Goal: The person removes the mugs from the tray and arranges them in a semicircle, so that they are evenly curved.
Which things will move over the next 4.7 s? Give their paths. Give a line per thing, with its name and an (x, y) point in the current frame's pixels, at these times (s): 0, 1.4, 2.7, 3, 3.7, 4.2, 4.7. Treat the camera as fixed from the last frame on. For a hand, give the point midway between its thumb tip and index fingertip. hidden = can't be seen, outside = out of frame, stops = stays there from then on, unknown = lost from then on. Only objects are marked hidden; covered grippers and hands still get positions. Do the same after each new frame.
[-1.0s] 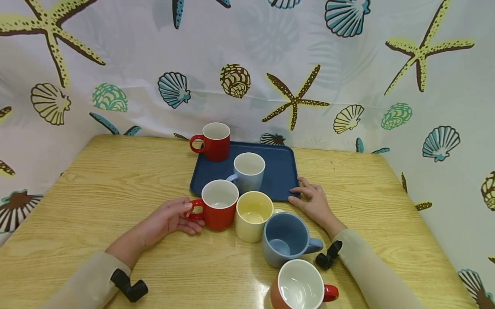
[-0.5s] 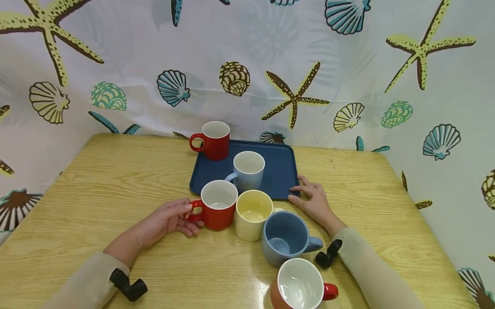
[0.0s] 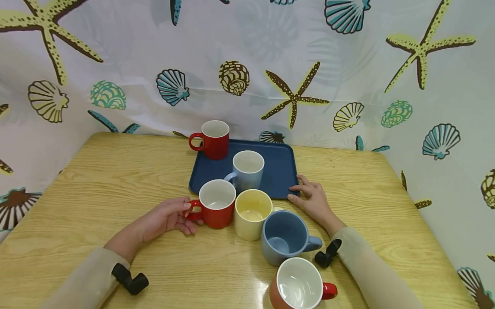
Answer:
light blue mug with white inside: (247, 169) (247, 169) (248, 170) (249, 170) (244, 168) (238, 168) (229, 163)
left hand: (189, 202) (196, 176) (222, 173) (223, 175) (216, 166) (209, 165) (198, 164)

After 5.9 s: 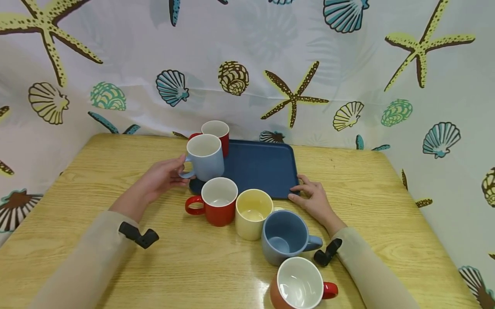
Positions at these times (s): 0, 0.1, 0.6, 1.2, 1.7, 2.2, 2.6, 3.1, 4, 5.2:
light blue mug with white inside: (206, 156) (204, 157) (195, 162) (176, 172) (167, 190) (157, 208) (162, 222) (176, 229) (189, 229) (192, 227)
left hand: (178, 164) (177, 164) (167, 171) (149, 181) (138, 198) (124, 215) (127, 227) (142, 232) (157, 232) (159, 230)

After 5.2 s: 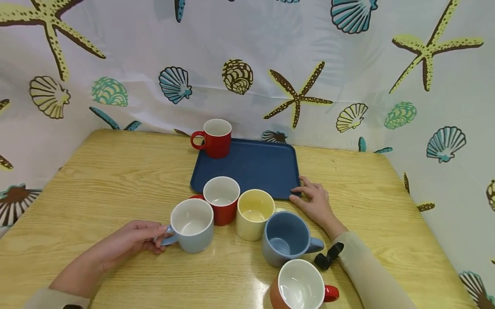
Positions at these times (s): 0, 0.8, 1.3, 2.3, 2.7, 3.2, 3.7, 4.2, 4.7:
left hand: (160, 228) (158, 221) (152, 169) (176, 144) (180, 140) (185, 137) (191, 137) stops

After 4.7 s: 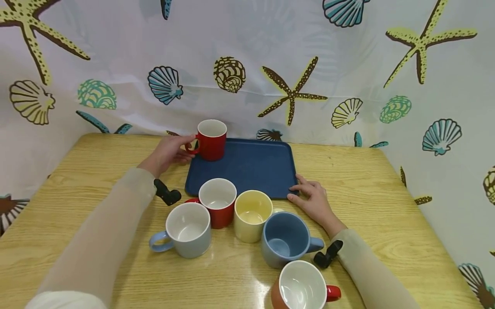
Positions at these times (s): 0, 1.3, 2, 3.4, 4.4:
red mug with white inside: (212, 139) (208, 142) (205, 142) (170, 159) (133, 182)
left hand: (186, 142) (186, 146) (181, 149) (146, 170) (105, 196)

